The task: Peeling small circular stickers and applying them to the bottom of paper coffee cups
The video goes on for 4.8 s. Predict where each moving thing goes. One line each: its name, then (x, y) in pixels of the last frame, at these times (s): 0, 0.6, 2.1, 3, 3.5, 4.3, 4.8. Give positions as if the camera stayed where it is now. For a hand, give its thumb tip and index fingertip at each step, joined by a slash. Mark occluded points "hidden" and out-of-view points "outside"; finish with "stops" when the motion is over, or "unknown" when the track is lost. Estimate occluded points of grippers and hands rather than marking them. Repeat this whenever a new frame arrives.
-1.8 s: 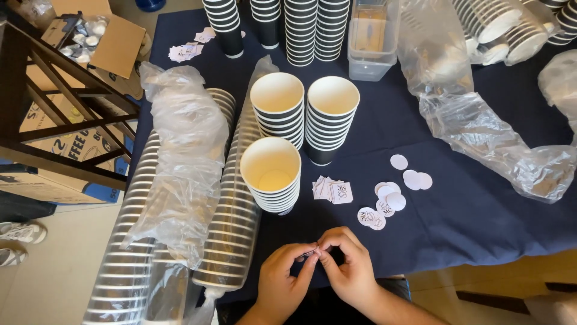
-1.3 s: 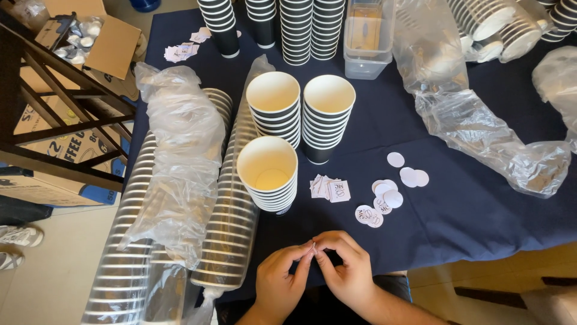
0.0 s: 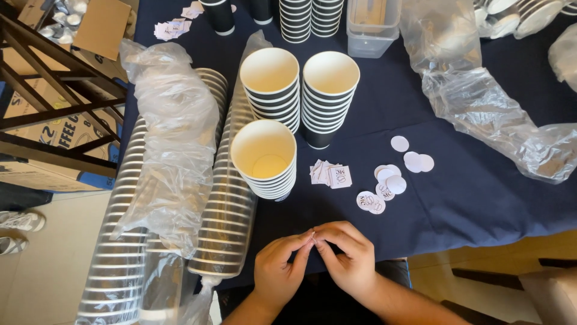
round white logo sticker: (313, 235) (313, 236) (323, 248) stops
left hand: (309, 242)/(313, 235) (308, 242)/(311, 236) (315, 250)/(320, 248) (317, 251)/(320, 247) (317, 254)/(319, 249) stops
right hand: (315, 238)/(314, 237) (314, 240)/(313, 237) (320, 252)/(326, 249) stops

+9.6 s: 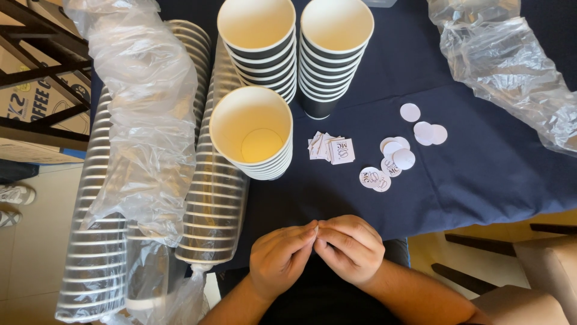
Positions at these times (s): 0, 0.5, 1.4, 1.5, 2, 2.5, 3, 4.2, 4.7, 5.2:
left hand: (312, 234)/(315, 231) (310, 231)/(309, 226) (307, 229)/(309, 225) (306, 229)/(309, 225) (304, 230)/(308, 226) (307, 224)/(304, 222) (306, 227)/(305, 225) (305, 227)/(304, 229) stops

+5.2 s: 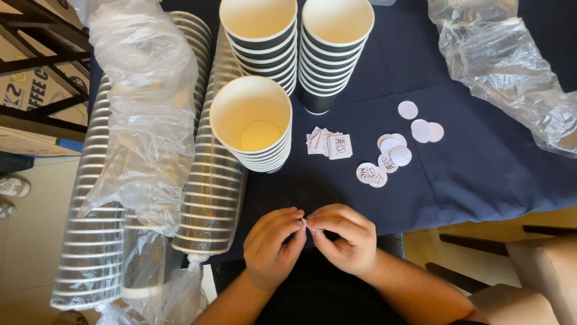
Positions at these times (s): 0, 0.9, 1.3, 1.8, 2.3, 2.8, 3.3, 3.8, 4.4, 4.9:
round white logo sticker: (306, 223) (307, 225) (307, 229) (309, 231) (310, 240) (312, 231) (304, 218) (304, 211) (326, 199) (371, 192)
round white sticker backing: hidden hidden hidden hidden hidden hidden (317, 213) (375, 152) stops
left hand: (304, 222)/(301, 223) (304, 224)/(300, 225) (302, 225)/(299, 225) (303, 223)/(301, 227) (308, 229)/(312, 224) (302, 222)/(304, 220) (291, 216)/(295, 215) (287, 210)/(293, 210) (290, 212)/(294, 205) (348, 155)/(313, 113)
right hand: (312, 227)/(309, 223) (312, 227)/(310, 222) (309, 235)/(308, 227) (313, 229)/(309, 227) (321, 231)/(313, 232) (316, 225)/(307, 213) (326, 211)/(325, 214) (377, 176)/(373, 158) (329, 201)/(325, 196) (373, 193)/(373, 197)

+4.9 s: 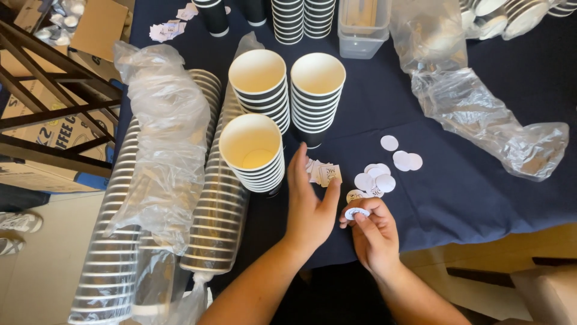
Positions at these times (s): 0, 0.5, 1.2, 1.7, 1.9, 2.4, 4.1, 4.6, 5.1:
round white logo sticker: (357, 214) (361, 216) (356, 225) (354, 262) (353, 279) (334, 258) (324, 263) (325, 259) (328, 265)
stack of black paper cups: (316, 97) (316, 97) (346, 85) (347, 203) (315, 213) (314, 214) (315, 215) (316, 211) (320, 215)
left hand: (334, 181)/(303, 146) (354, 132)/(294, 123) (362, 115)/(320, 104) (312, 231)/(326, 189) (306, 254)/(319, 212) (302, 241)/(319, 211) (303, 238)/(321, 213) (304, 238)/(320, 209) (308, 244)/(321, 214)
right hand: (359, 214)/(359, 218) (362, 216)/(364, 219) (358, 223)/(359, 227) (366, 293)/(353, 294) (356, 284)/(358, 277) (340, 262)/(338, 258) (339, 253)/(341, 271) outside/(480, 324) (512, 256)/(505, 222)

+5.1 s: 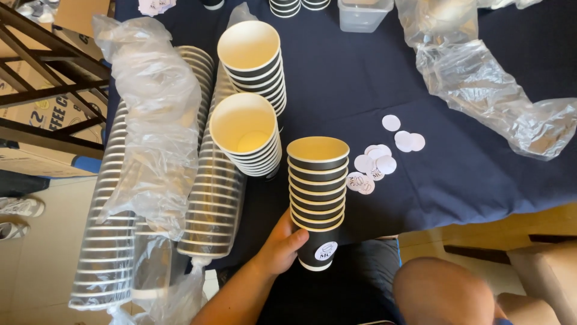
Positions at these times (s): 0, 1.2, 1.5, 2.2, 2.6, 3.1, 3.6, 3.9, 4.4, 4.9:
round white logo sticker: (325, 251) (326, 253) (326, 253) (345, 177) (339, 150) (332, 118) stops
stack of black paper cups: (317, 200) hidden hidden (211, 257) (306, 218) (324, 182) (319, 167) stops
single black paper cup: hidden (320, 229) (317, 233) (330, 158) (326, 99) stops
round white logo sticker: hidden hidden hidden hidden hidden hidden hidden (352, 199) (304, 228) (305, 228)
right hand: (513, 238)/(507, 205) (311, 233)/(310, 212) (301, 263)/(312, 202) (319, 191)/(334, 120) (311, 130)/(335, 77) (357, 176)/(349, 156) (364, 170)/(359, 165) (359, 207)/(358, 194) (304, 231)/(300, 222) (305, 232)/(301, 223)

